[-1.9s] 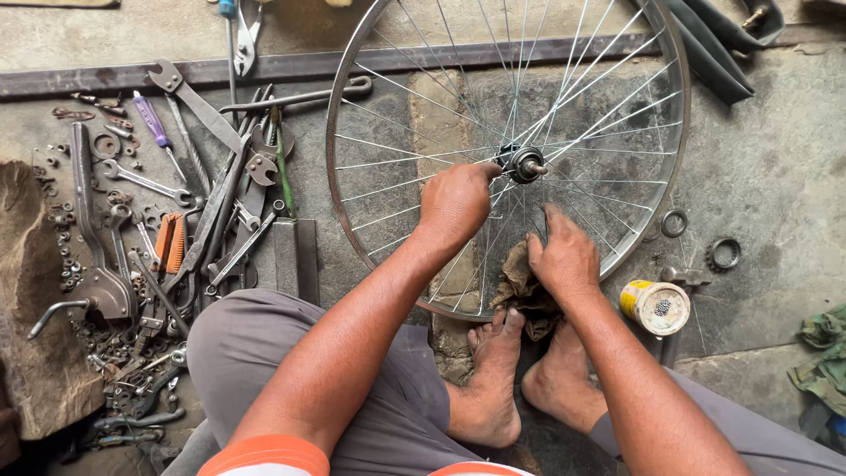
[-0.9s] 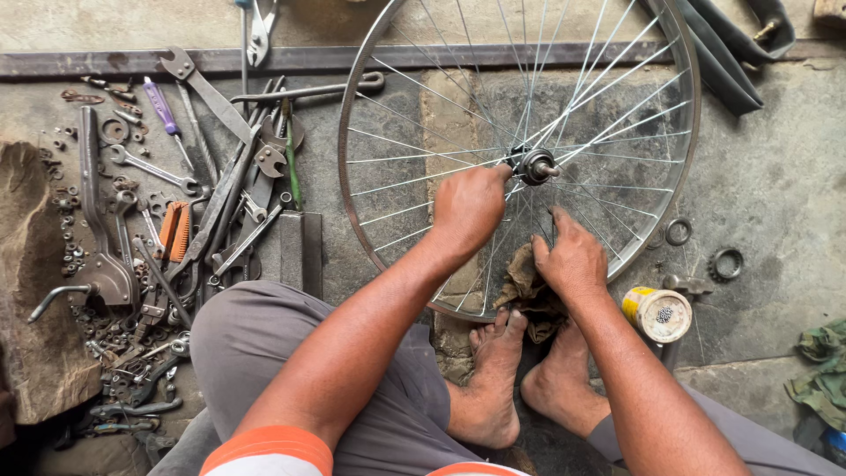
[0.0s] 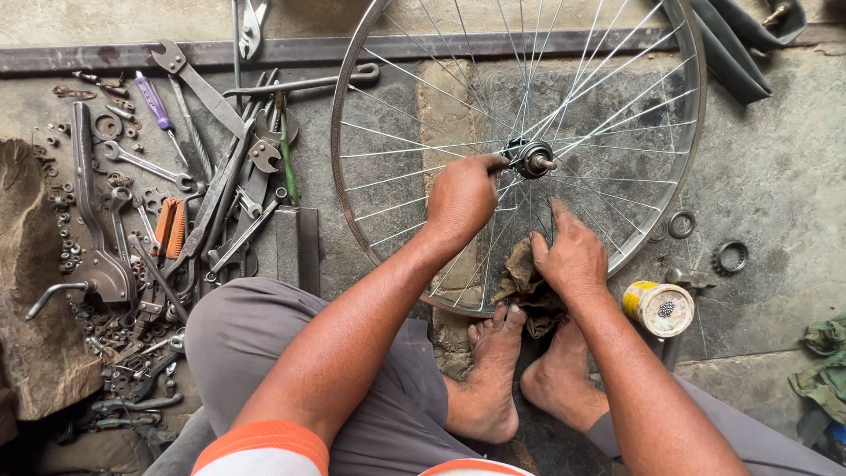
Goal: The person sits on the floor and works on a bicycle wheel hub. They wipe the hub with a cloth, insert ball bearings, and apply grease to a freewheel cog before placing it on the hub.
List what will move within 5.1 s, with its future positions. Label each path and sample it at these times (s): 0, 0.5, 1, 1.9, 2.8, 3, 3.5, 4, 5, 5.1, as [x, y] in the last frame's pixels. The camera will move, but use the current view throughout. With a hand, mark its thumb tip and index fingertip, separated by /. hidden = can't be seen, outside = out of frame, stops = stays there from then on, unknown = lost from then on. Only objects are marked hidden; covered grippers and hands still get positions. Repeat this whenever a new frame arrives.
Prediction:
dirty brown rag: [526, 283] [526, 283] [526, 283] [526, 283] [529, 254] [523, 245] [509, 249] [525, 250] [517, 245] [517, 246]
left hand: [497, 170]/[506, 164] [492, 172]/[508, 164] [489, 173]/[507, 166] [490, 211]/[491, 205] [512, 249]/[513, 234] [472, 206]/[480, 197] [496, 245]/[498, 228] [515, 206]/[511, 200] [510, 190]/[508, 187] [506, 191]/[505, 190]
right hand: [533, 237]/[557, 199] [535, 237]/[557, 199] [533, 237]/[556, 200] [538, 265]/[569, 294] [528, 243]/[526, 242] [552, 221]/[555, 227] [527, 244]/[516, 215] [520, 260]/[532, 232] [519, 265]/[531, 239] [519, 266]/[532, 239]

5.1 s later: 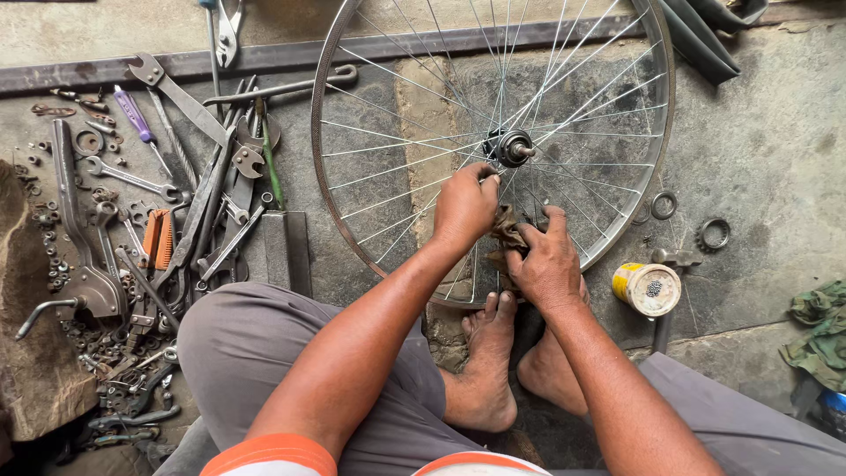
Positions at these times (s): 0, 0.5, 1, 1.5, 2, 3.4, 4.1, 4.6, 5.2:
dirty brown rag: [508, 234] [504, 233] [501, 236] [499, 236] [502, 237] [499, 237] [518, 243] [521, 222] hidden
left hand: [494, 181]/[492, 181] [487, 175]/[486, 169] [476, 153]/[475, 151] [482, 167]/[481, 164] [480, 169]/[481, 172] [490, 170]/[486, 167] [491, 173]/[487, 168] [511, 211]/[513, 200] [445, 185]/[434, 180]
right hand: [511, 254]/[522, 227] [509, 256]/[521, 227] [509, 256]/[519, 230] [508, 256]/[518, 230] [509, 254]/[519, 231] [506, 256]/[515, 231] [546, 233]/[540, 218] [529, 196]/[530, 210] [495, 208]/[486, 204]

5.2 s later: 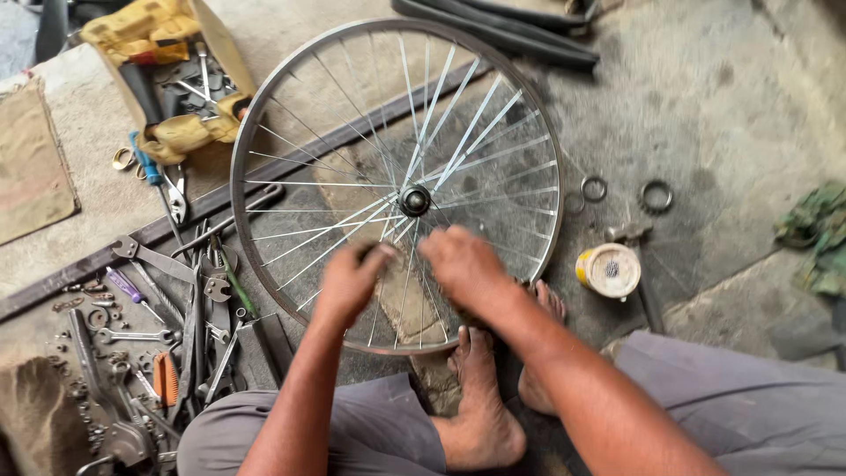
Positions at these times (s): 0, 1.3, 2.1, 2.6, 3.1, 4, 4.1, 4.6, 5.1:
left hand: [387, 250]/[383, 248] [351, 252]/[316, 226] [347, 253]/[314, 227] stops
right hand: [437, 251]/[431, 250] [422, 187]/[424, 186] [422, 191]/[424, 189] [419, 189]/[421, 185] [418, 190]/[420, 188] [421, 186]/[423, 180] [422, 185]/[424, 179] [422, 190]/[424, 189] [422, 188]/[424, 188]

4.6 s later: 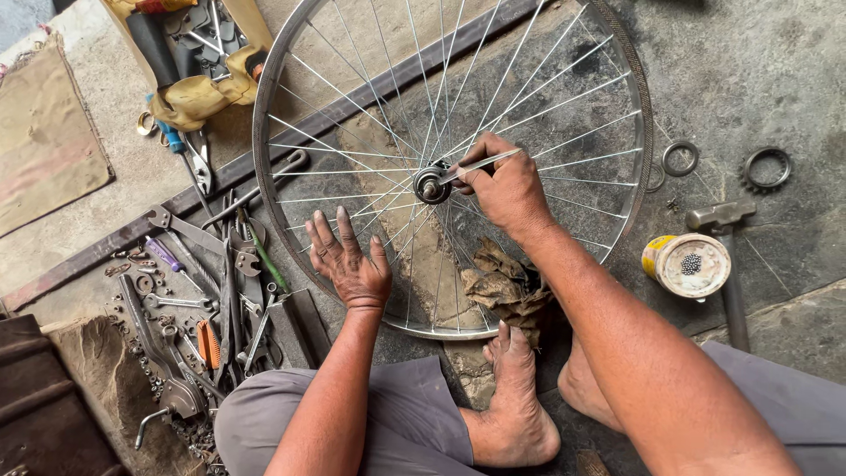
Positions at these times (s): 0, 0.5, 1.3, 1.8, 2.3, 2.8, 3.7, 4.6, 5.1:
bent wire spoke tool: [492, 157] [492, 164] [490, 159] [471, 143] [479, 137] [485, 125] [425, 80] [385, 149] [567, 160]
left hand: [375, 238]/[338, 209] [374, 238]/[339, 209] [374, 239]/[337, 210] [374, 239]/[337, 209] [375, 239]/[338, 208] [376, 241]/[338, 209] [378, 238]/[337, 209] [380, 236]/[340, 205] [398, 237]/[383, 203]
right hand: [464, 170]/[467, 169] [464, 169]/[466, 169] [459, 161]/[463, 163] [446, 162]/[449, 163] [448, 167]/[453, 161] [459, 156]/[462, 148] [436, 151]/[437, 138] [425, 179]/[424, 170] [513, 194]/[522, 184]

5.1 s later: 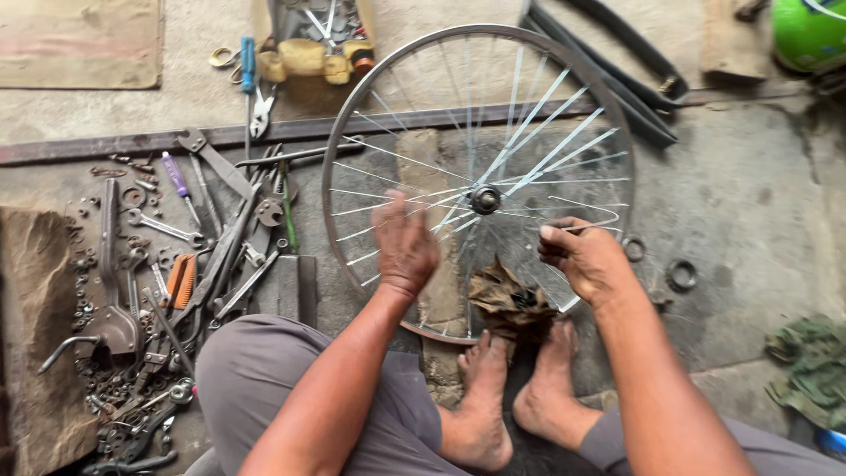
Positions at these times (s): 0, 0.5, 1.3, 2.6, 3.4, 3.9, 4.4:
bent wire spoke tool: [591, 221] [592, 250] [574, 205] [563, 203] [580, 207] [555, 274] [555, 271]
left hand: [430, 237]/[430, 206] [482, 289]/[481, 272] [471, 292]/[467, 273] [473, 288]/[465, 267] [476, 292]/[467, 270] [479, 270]/[473, 252] [483, 284]/[488, 265]
right hand: [547, 231]/[551, 227] [545, 267]/[549, 264] [534, 211]/[534, 208] [526, 205]/[529, 205] [538, 200]/[539, 201] [535, 292]/[537, 283] [542, 273]/[544, 264]

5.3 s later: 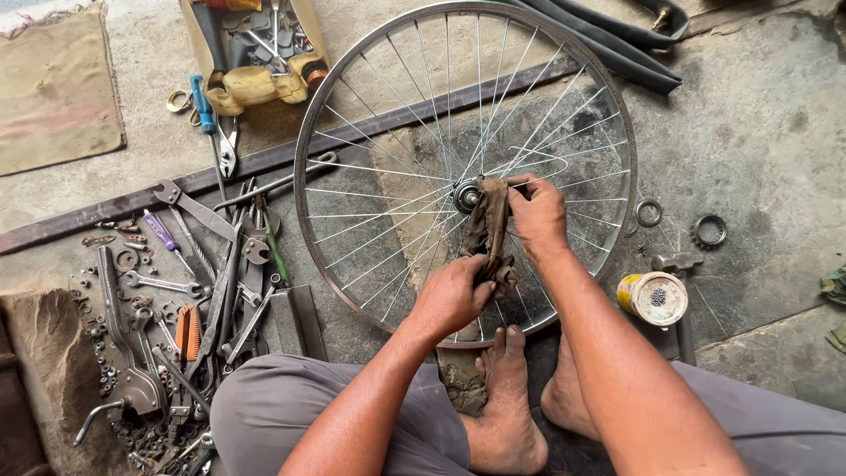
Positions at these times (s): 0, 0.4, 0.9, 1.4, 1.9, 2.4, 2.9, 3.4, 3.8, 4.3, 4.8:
bent wire spoke tool: [542, 172] [538, 166] [538, 167] [541, 171] [586, 157] [541, 165] [539, 164] [535, 167] [528, 162] [537, 170] [543, 185]
left hand: [490, 287]/[485, 261] [486, 281]/[477, 256] [484, 282]/[471, 254] [483, 281]/[473, 259] [474, 262]/[466, 266] [480, 266]/[468, 268] [481, 272]/[469, 273] [482, 275]/[471, 274] stops
right hand: [504, 187]/[502, 183] [501, 186]/[498, 183] [495, 181]/[496, 178] [500, 188]/[499, 183] [536, 177]/[534, 173] [499, 181]/[498, 180] [498, 180]/[497, 179] [494, 179]/[494, 177] [500, 182]/[500, 181] [497, 180]/[498, 177] [501, 190]/[499, 187]

